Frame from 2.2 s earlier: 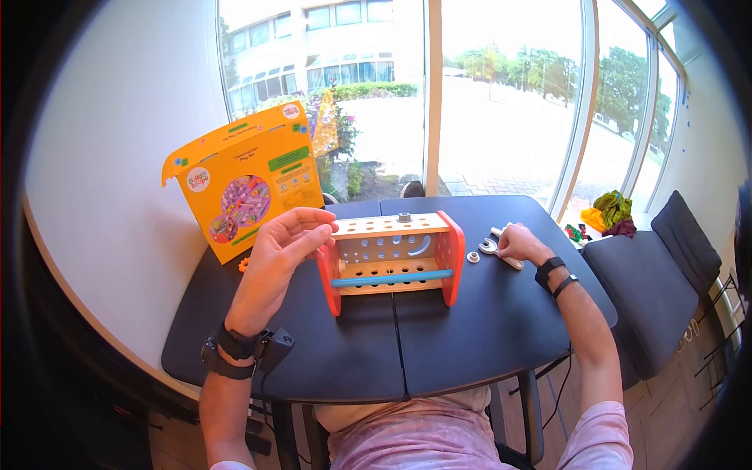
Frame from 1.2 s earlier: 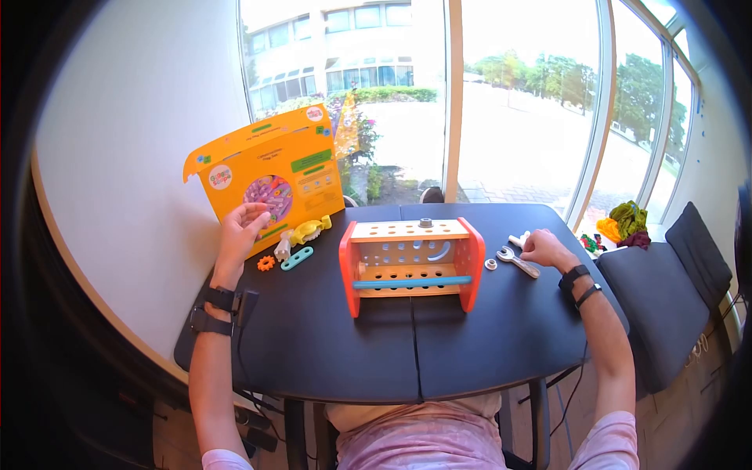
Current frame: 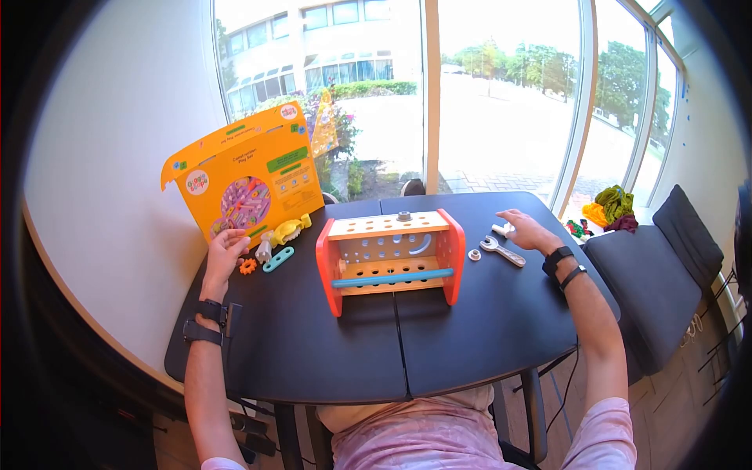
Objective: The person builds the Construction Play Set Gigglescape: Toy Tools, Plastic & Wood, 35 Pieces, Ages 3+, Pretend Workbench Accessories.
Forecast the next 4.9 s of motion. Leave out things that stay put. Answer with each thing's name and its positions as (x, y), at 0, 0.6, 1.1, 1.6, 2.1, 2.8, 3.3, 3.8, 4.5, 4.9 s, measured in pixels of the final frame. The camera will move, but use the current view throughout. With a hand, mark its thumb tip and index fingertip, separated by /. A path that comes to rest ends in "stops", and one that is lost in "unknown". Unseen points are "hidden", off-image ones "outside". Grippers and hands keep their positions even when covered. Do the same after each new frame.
wooden toy workbench with red ends: (390, 256) (390, 256) (390, 256) (386, 233) (388, 246) stops
orange toy gear: (248, 267) (248, 267) (248, 267) (248, 267) (248, 267) (248, 267) (248, 267) (247, 266) (316, 256) (367, 260)
long white toy peg: (499, 229) (499, 229) (499, 229) (499, 229) (499, 229) (499, 229) (499, 229) (502, 232) (465, 227) (405, 279)
left hand: (247, 238)/(244, 234) (248, 241)/(245, 237) (302, 223)/(308, 248) (333, 257)/(333, 242) (340, 287)/(333, 260) (312, 279)/(302, 246) (248, 265)/(243, 254) (251, 268)/(244, 257) (316, 255)/(315, 247) (361, 265)/(357, 255)
right hand: (511, 233)/(497, 214) (497, 230)/(488, 213) (447, 211)/(452, 237) (445, 228)/(443, 223) (446, 269)/(449, 236) (502, 232)/(490, 222) (510, 239)/(505, 240) (511, 236)/(509, 236) (483, 244)/(473, 236) (415, 290)/(414, 279)

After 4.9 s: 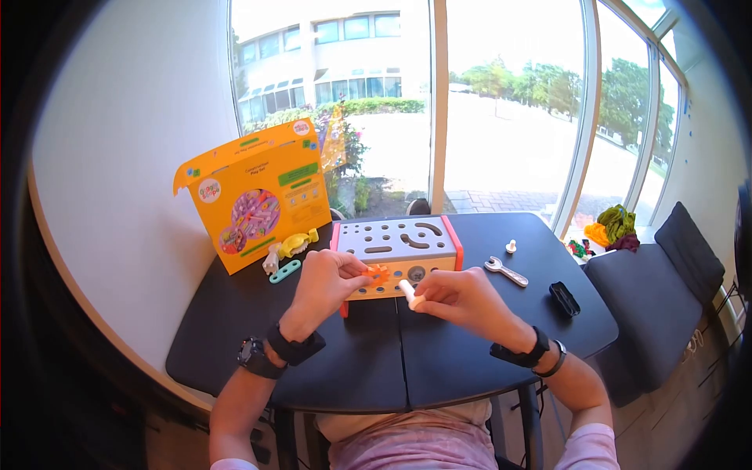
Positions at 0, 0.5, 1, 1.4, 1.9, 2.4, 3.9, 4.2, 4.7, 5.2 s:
long white toy peg: (410, 294) (384, 290) (381, 289) (388, 285) (381, 290) (380, 286) stops
left hand: (368, 280)/(364, 270) (371, 280)/(367, 271) (368, 277)/(365, 267) (368, 276)/(368, 266) (367, 274)/(368, 265) (360, 266)/(358, 253) (366, 278)/(349, 253) (368, 278)/(349, 254) (368, 278)/(349, 254) (356, 271)/(349, 253)
right hand: (419, 305)/(419, 294) (387, 298)/(394, 291) (382, 296)/(391, 293) (396, 287)/(399, 284) (384, 296)/(380, 281) (384, 294)/(387, 252) (411, 281)/(403, 249) (411, 282)/(403, 250) (412, 283)/(403, 249) (417, 278)/(406, 247)

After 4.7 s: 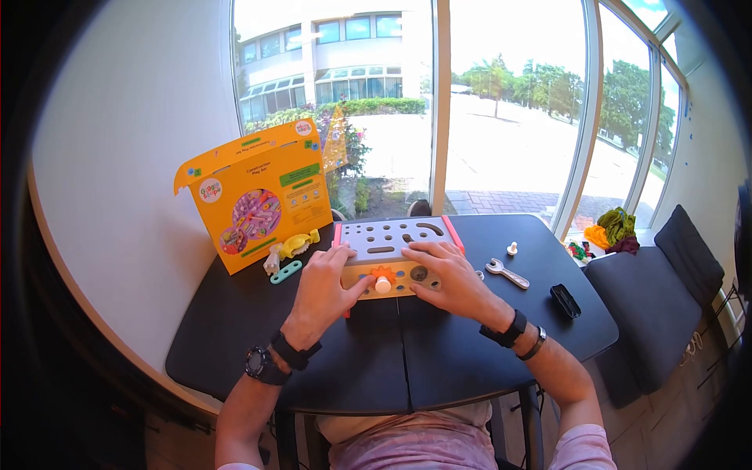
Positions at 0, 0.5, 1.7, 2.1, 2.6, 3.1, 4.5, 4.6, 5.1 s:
left hand: (370, 280)/(352, 256) (359, 273)/(352, 255) (345, 268)/(345, 249) stops
right hand: (414, 285)/(406, 251) (420, 280)/(410, 249) (458, 254)/(452, 241) stops

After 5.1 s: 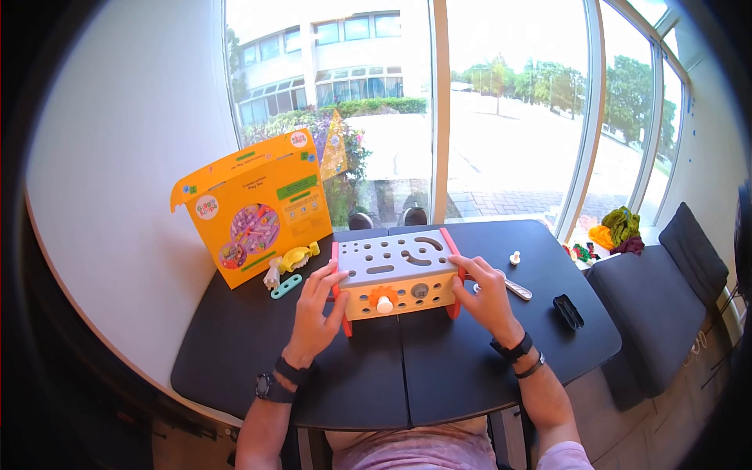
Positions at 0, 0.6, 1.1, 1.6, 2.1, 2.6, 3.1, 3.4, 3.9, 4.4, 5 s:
left hand: (343, 293)/(345, 273) (344, 294)/(345, 273) (344, 294)/(344, 273) (344, 296)/(345, 274) (345, 296)/(346, 275) (343, 295)/(346, 275) (342, 294)/(345, 274) (346, 296)/(345, 274) (294, 271)/(299, 263) (272, 258)/(277, 262) (273, 268)/(269, 268)
right hand: (457, 277)/(453, 257) (458, 279)/(453, 258) (458, 279)/(452, 258) (459, 280)/(453, 259) (459, 281)/(453, 259) (459, 283)/(454, 261) (459, 283)/(453, 261) (459, 282)/(453, 260) (506, 246)/(503, 238) (526, 239)/(528, 244) (514, 248)/(521, 244)

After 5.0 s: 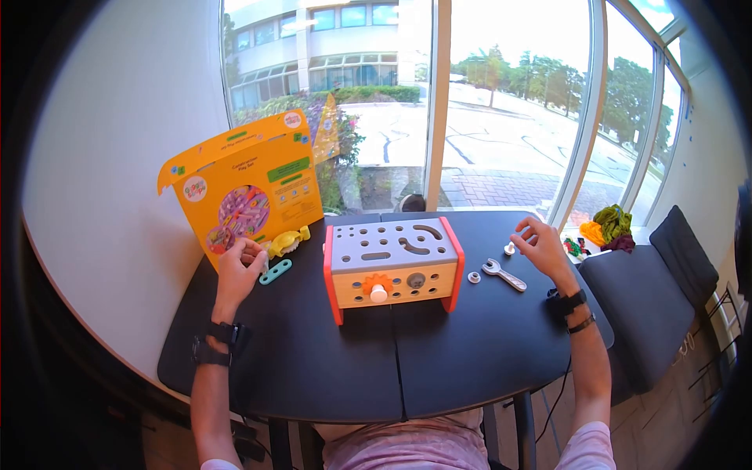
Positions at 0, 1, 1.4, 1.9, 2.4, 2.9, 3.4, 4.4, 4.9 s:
short white toy bolt: (509, 249) (509, 249) (499, 242) (486, 231) (470, 220) (440, 240) stops
left hand: (263, 253)/(258, 252) (276, 285)/(272, 276) (278, 287)/(274, 274) (284, 278)/(279, 268) (344, 261)/(345, 233) (354, 268)/(357, 249) unknown
right hand: (512, 238)/(520, 234) (518, 261)/(507, 245) (516, 262)/(501, 243) (515, 257)/(510, 255) (470, 225)/(466, 212) (441, 245)/(439, 235) (439, 243)/(449, 243) (439, 235)/(448, 239) (441, 233)/(446, 238)

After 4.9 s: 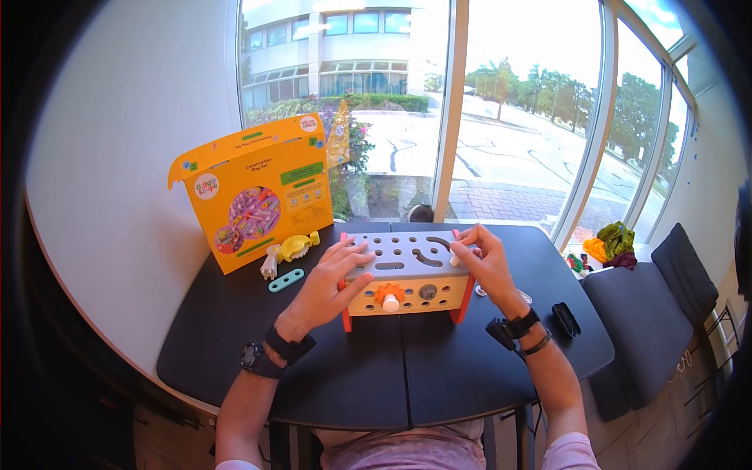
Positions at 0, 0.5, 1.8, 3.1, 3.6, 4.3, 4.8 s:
right hand: (455, 246)/(459, 250) (450, 254)/(453, 251) (455, 261)/(457, 253) (455, 261)/(456, 253) (454, 260)/(457, 253) (469, 267)/(464, 237) (469, 280)/(463, 252)

